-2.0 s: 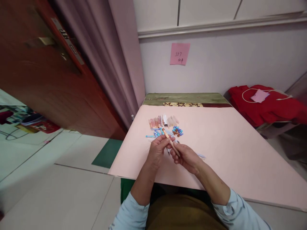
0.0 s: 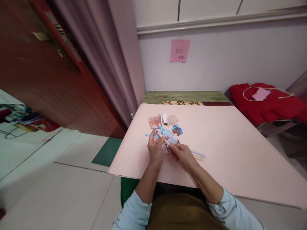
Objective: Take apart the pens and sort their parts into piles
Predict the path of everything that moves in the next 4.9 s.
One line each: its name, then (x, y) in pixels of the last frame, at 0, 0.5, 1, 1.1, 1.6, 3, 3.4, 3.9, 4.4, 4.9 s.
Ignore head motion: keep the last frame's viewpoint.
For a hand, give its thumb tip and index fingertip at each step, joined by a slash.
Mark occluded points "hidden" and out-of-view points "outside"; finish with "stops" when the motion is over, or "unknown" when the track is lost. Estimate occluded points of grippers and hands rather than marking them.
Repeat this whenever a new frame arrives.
beige pen: (168, 143) (171, 145) (179, 136) (183, 134) (164, 145) hidden hidden hidden hidden hidden
light blue pen: (197, 153) (197, 153) (197, 153) (197, 153) (197, 153) (183, 139) (168, 137) (169, 132) (173, 134) (174, 136)
left hand: (163, 136)/(154, 129) (161, 136)/(153, 128) (161, 141)/(157, 134) (161, 143)/(156, 135) (158, 143)/(156, 139) (171, 143)/(168, 138) (167, 131)/(167, 130) (170, 128)/(168, 130) stops
right hand: (169, 144)/(169, 150) (174, 147)/(175, 149) (181, 138)/(180, 137) (184, 135)/(183, 134) (168, 148)/(163, 145) (184, 143)/(182, 143) (170, 137)/(167, 141) (171, 139)/(174, 142) (176, 135)/(175, 140) (178, 133)/(174, 140)

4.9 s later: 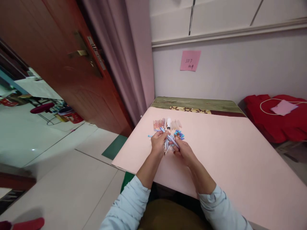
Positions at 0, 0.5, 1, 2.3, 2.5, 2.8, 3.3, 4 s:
light blue pen: (171, 139) (175, 140) (180, 139) (168, 149) (168, 149) (168, 149) hidden hidden
beige pen: (174, 152) (174, 152) (174, 152) (174, 152) (176, 152) (179, 147) (160, 143) (160, 141)
left hand: (168, 130)/(166, 132) (162, 133)/(159, 125) (161, 136)/(161, 133) (151, 133)/(154, 130) (148, 134)/(150, 131) (149, 134)/(150, 132) (164, 137)/(165, 137) (163, 136)/(164, 137)
right hand: (176, 137)/(172, 144) (175, 140)/(175, 139) (177, 139)/(177, 137) (188, 158)/(188, 155) (187, 159)/(189, 159) (191, 154)/(193, 157) (166, 143)/(163, 150) (165, 144)/(166, 149)

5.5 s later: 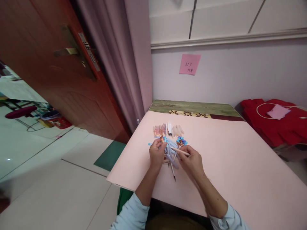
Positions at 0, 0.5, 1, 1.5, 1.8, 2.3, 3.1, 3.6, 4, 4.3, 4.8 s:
beige pen: (180, 151) (183, 152) (186, 147) (173, 150) hidden hidden hidden hidden hidden hidden hidden
beige pen: (188, 167) (188, 167) (188, 167) (188, 167) (188, 167) (188, 156) (171, 155) (171, 150) (175, 151) (176, 150) (176, 145)
left hand: (167, 142)/(164, 139) (166, 145)/(165, 135) (163, 144)/(158, 136) (164, 146)/(161, 141) (155, 144)/(157, 142) (165, 145)/(165, 142) (168, 146)/(167, 146) (168, 144)/(167, 144) (167, 143)/(165, 142) (162, 144)/(161, 143) (164, 148)/(163, 146)
right hand: (179, 151)/(181, 154) (179, 151)/(180, 151) (185, 147)/(185, 145) (174, 153)/(171, 144) (192, 163)/(192, 160) (191, 159)/(190, 162) (173, 154)/(169, 163) (173, 155)/(175, 161) (179, 153)/(178, 154) (176, 150)/(177, 150) (175, 146)/(175, 147)

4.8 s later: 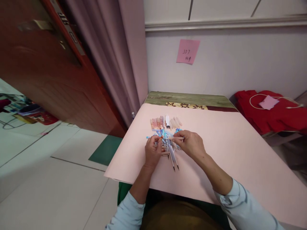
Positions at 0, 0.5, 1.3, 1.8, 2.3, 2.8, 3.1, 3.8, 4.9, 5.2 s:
beige pen: (176, 138) (174, 141) (171, 140) (179, 143) (173, 140) (169, 141) stops
left hand: (163, 141)/(161, 139) (167, 142)/(162, 141) (167, 137)/(163, 135) (157, 137)/(152, 135) (162, 137)/(159, 136) (164, 139)/(162, 139) (159, 141)/(154, 136) (177, 168)/(162, 142) (156, 136)/(156, 128) (154, 134)/(154, 127)
right hand: (174, 139)/(174, 139) (173, 141)/(174, 142) (175, 141)/(175, 148) (183, 143)/(183, 147) (177, 138)/(174, 142) (178, 140)/(176, 143) (187, 143)/(184, 143) (184, 149)/(180, 147) (180, 147)/(180, 143) (179, 147)/(180, 143)

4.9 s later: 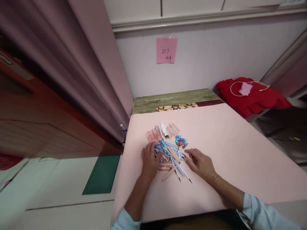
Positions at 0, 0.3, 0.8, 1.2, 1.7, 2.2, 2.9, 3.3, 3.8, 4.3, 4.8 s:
left hand: (160, 153)/(156, 143) (157, 152)/(154, 143) (154, 151)/(149, 142) (148, 149)/(146, 143) (166, 138)/(162, 131) (171, 139)/(171, 132) (164, 133)/(164, 129) (165, 134)/(169, 133) (169, 130)/(167, 130) (150, 154)/(149, 152) (161, 172)/(154, 165)
right hand: (187, 158)/(186, 153) (187, 159)/(186, 153) (187, 159)/(186, 154) (191, 158)/(188, 153) (190, 137)/(187, 135) (176, 131)/(177, 126) (179, 129)/(178, 127) (183, 129)/(181, 128) (184, 130)/(181, 129) (190, 147)/(187, 139) (193, 154)/(191, 150)

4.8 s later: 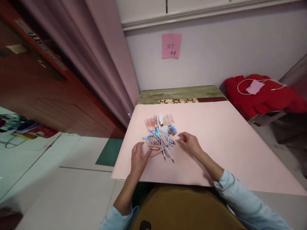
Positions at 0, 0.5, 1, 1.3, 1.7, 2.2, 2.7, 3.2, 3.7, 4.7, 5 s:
white pen refill with black tip: (169, 153) (171, 152) (173, 153) (174, 153) stops
left hand: (149, 150)/(145, 144) (155, 155)/(155, 155) (153, 151)/(148, 144) (152, 152)/(149, 146) (148, 150)/(144, 144) (142, 151)/(138, 144) (144, 152)/(143, 144) (156, 144)/(154, 139) (175, 114)/(189, 134) (140, 150)/(144, 152) (144, 150)/(145, 150)
right hand: (178, 141)/(178, 138) (176, 158)/(177, 159) (165, 143)/(166, 139) (166, 144)/(164, 142) (184, 137)/(183, 138) (186, 139)/(183, 139) (187, 140)/(185, 140) (188, 134)/(184, 142) (210, 113)/(195, 135) (187, 157)/(188, 158) (180, 157)/(181, 155)

